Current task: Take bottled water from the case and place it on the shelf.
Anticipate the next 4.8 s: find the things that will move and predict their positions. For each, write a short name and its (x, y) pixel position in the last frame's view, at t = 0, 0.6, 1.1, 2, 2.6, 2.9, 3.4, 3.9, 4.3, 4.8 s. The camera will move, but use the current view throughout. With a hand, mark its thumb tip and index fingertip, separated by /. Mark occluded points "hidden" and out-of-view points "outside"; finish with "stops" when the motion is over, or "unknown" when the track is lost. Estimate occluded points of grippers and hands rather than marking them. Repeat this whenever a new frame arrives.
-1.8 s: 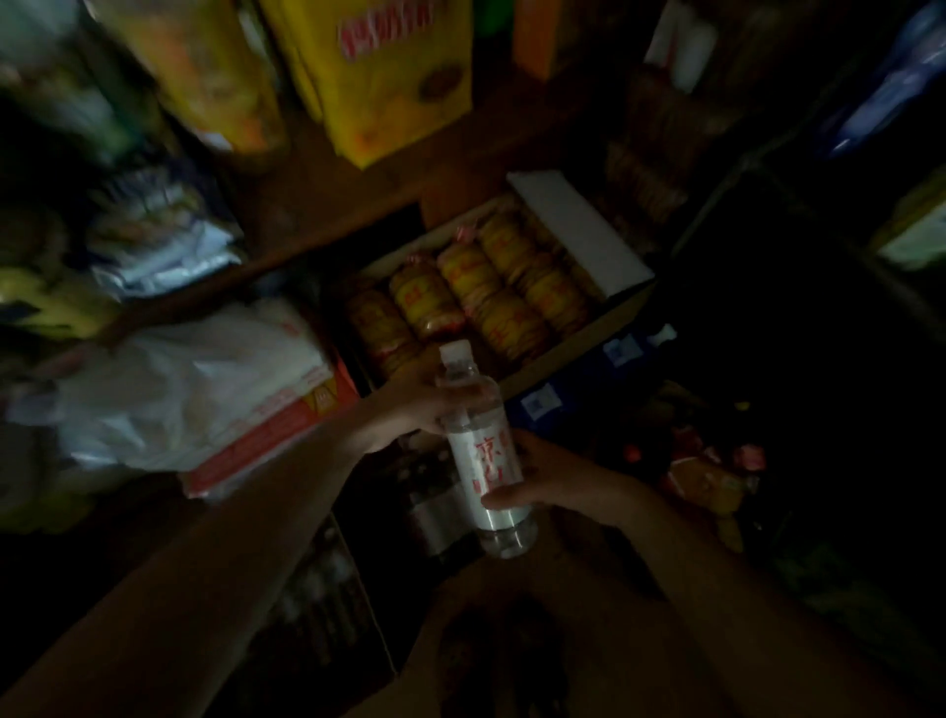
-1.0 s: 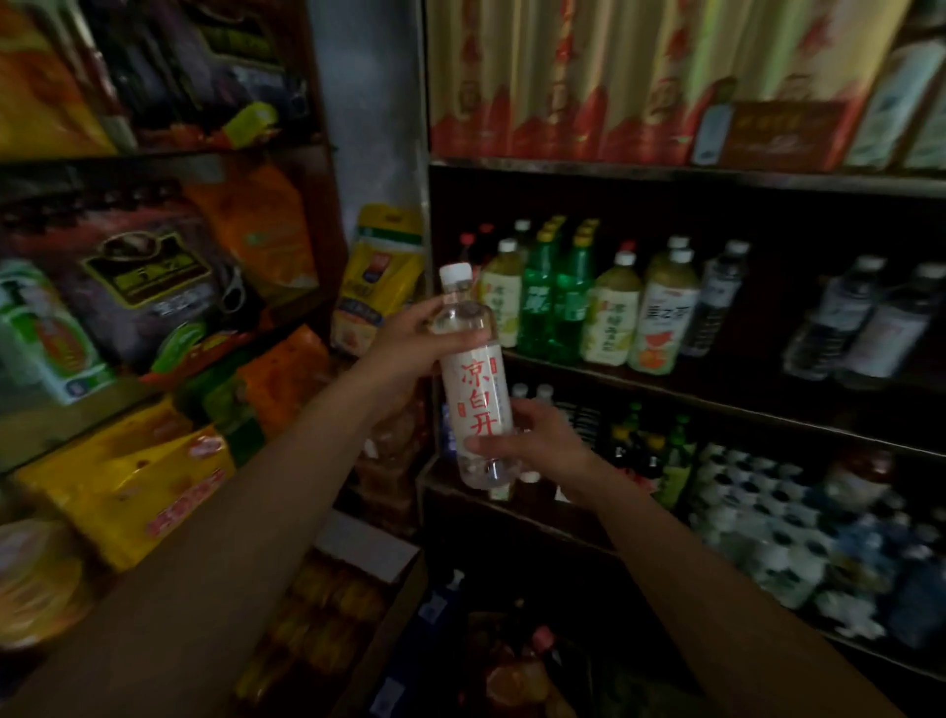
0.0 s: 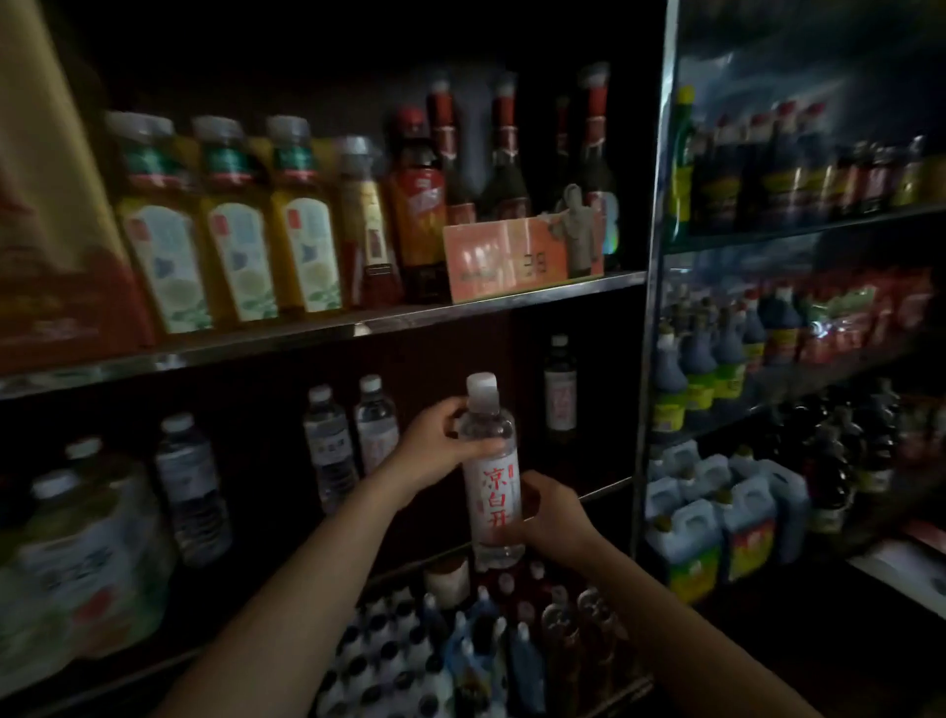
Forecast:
clear water bottle with red-lettered white label: (492, 474) (570, 417) (578, 391) stops
clear water bottle with red-lettered white label: (377, 429) (377, 429) (377, 429) (381, 434) (410, 441) (502, 440) (595, 416) (607, 404) (605, 397) (604, 446)
left hand: (510, 448)/(490, 407) (584, 403)/(574, 377) (590, 386)/(576, 365) (362, 426)/(356, 409) (409, 459)/(377, 417) (501, 455)/(491, 408) (606, 424)/(588, 390) (615, 425)/(584, 398) (512, 429)/(504, 422) (169, 597)/(172, 589)
right hand: (485, 542)/(507, 499) (560, 463)/(581, 445) (575, 436)/(596, 427) (374, 476)/(404, 435) (404, 479)/(416, 444) (501, 485)/(500, 444) (595, 447)/(608, 437) (610, 433)/(618, 434) (578, 433)/(589, 430) (275, 538)/(308, 521)

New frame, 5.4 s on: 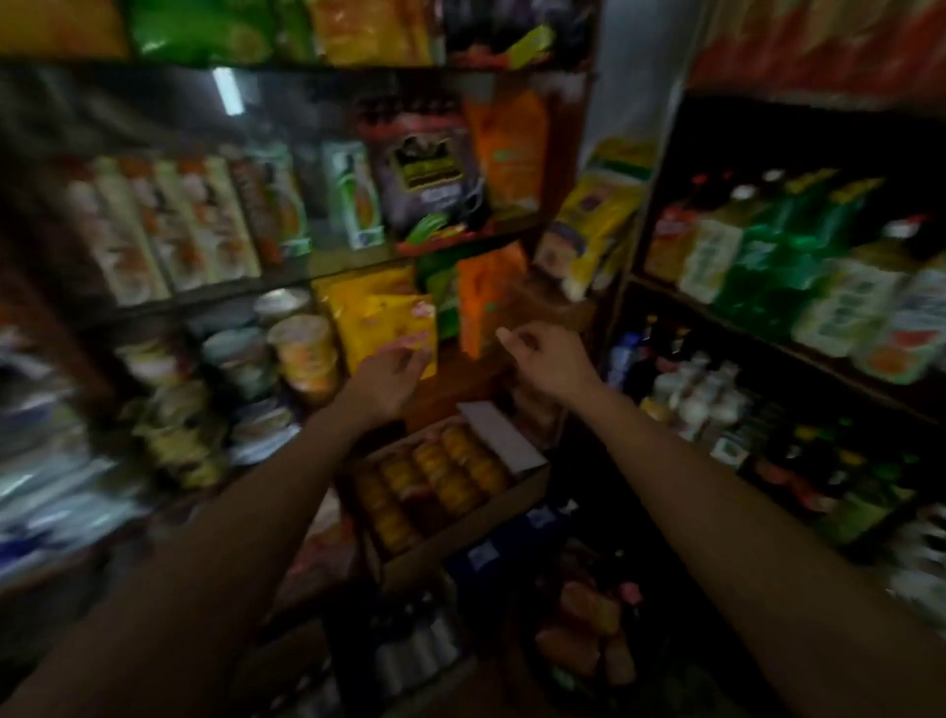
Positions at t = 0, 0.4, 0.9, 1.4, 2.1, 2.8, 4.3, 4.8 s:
clear water bottle with red-lettered white label: hidden hidden (374, 612) (387, 654) (389, 651) (414, 482) outside outside
left hand: (425, 349)/(416, 374) (330, 439)/(334, 467) (367, 573)/(368, 588) (384, 623)/(378, 624) (397, 632)/(370, 626) (421, 452)/(411, 448) outside outside
right hand: (498, 330)/(507, 349) (392, 426)/(408, 447) (396, 559)/(406, 580) (411, 613)/(414, 621) (418, 615)/(419, 627) (412, 530)/(412, 496) outside outside

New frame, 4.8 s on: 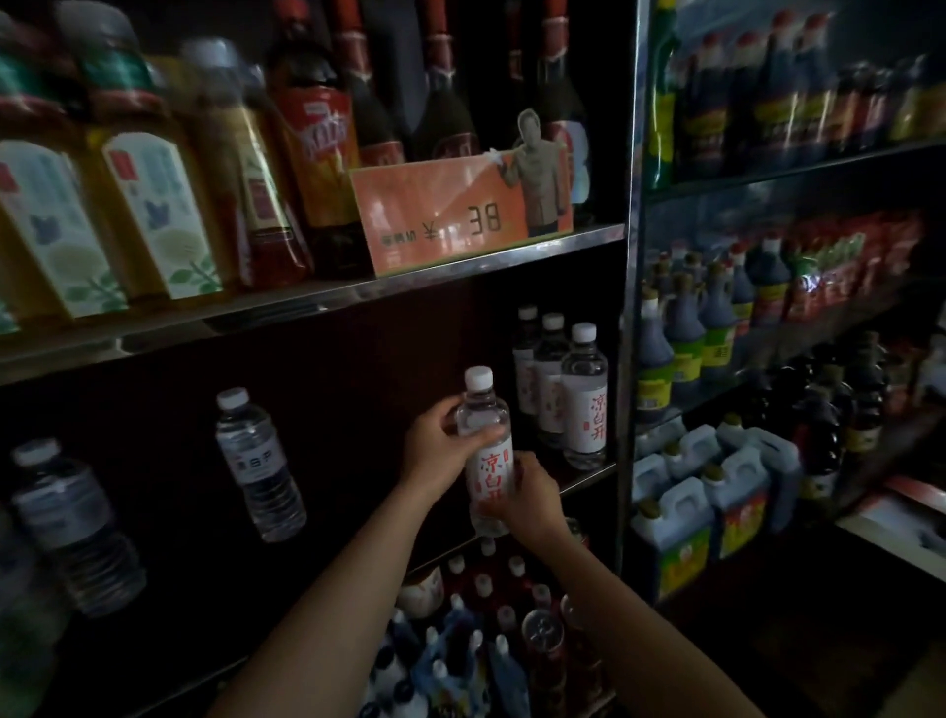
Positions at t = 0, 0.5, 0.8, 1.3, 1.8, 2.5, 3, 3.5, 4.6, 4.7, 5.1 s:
clear water bottle with red-lettered white label: (486, 452) (495, 395) (494, 376) (494, 368) stops
left hand: (505, 430)/(476, 395) (506, 387)/(487, 359) (508, 368)/(488, 342) (472, 379)/(450, 348) (240, 487)/(252, 499) unknown
right hand: (477, 510)/(505, 471) (484, 437)/(511, 420) (493, 421)/(514, 409) (488, 421)/(523, 392) (311, 478)/(329, 467) unknown

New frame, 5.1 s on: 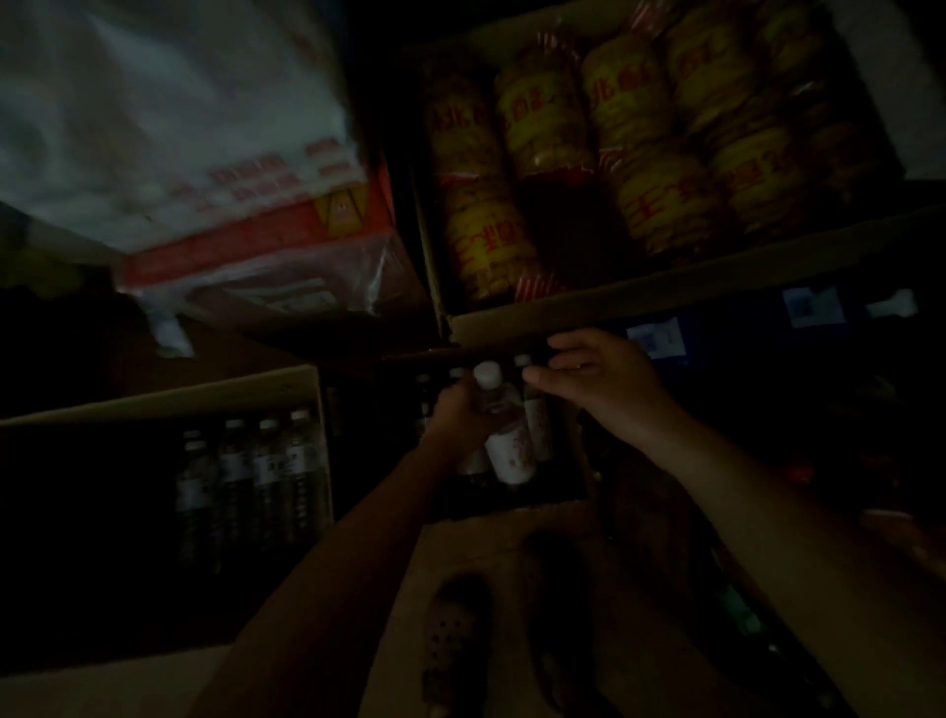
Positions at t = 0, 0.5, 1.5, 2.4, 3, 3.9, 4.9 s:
clear water bottle with red-lettered white label: (504, 431) (909, 200) hidden hidden hidden hidden hidden

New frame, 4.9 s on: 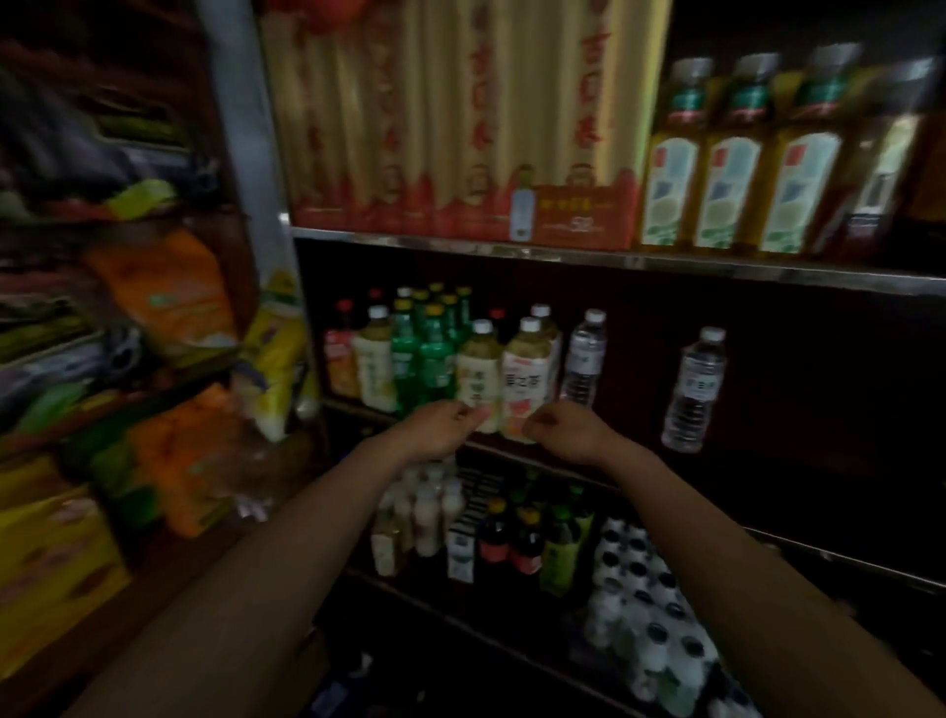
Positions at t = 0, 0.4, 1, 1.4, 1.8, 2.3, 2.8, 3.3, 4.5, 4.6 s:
clear water bottle with red-lettered white label: hidden hidden outside outside outside outside outside outside (81, 594) (168, 545)
left hand: (494, 406)/(473, 426) (149, 506)/(160, 520) outside outside outside unknown
right hand: (511, 421)/(525, 438) (201, 502)/(240, 518) outside outside outside outside outside outside (97, 645)/(157, 561) (177, 597)/(226, 525)

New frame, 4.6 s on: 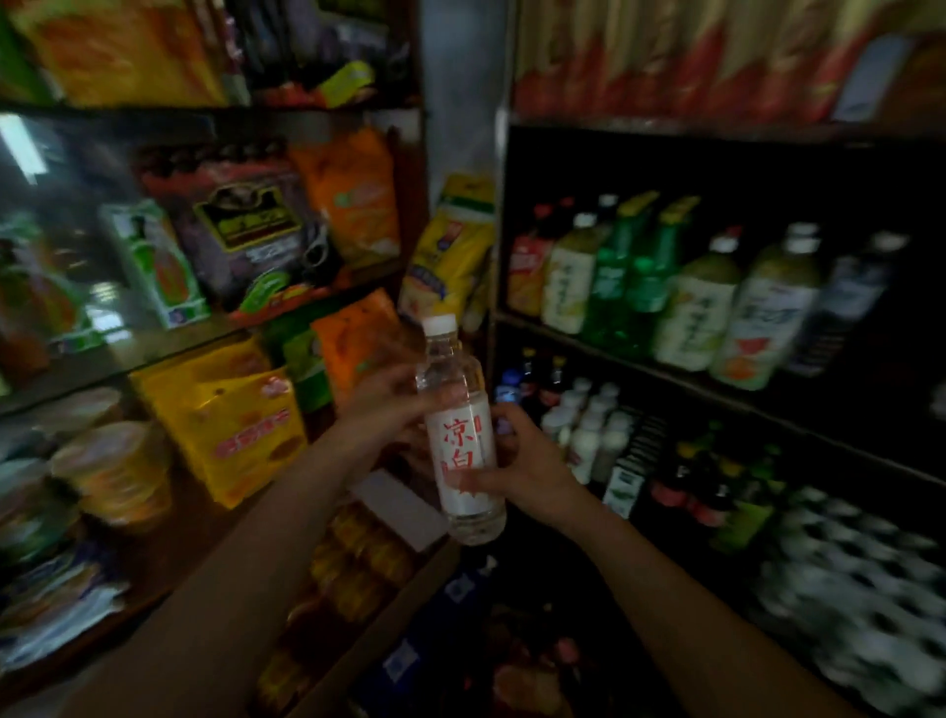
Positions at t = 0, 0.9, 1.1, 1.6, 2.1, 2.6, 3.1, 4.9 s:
clear water bottle with red-lettered white label: (461, 431) outside outside outside outside outside hidden hidden
left hand: (465, 392)/(462, 370) outside outside outside outside outside (699, 391)/(666, 409) unknown
right hand: (449, 482)/(474, 421) outside outside outside outside outside (742, 396)/(746, 403) outside

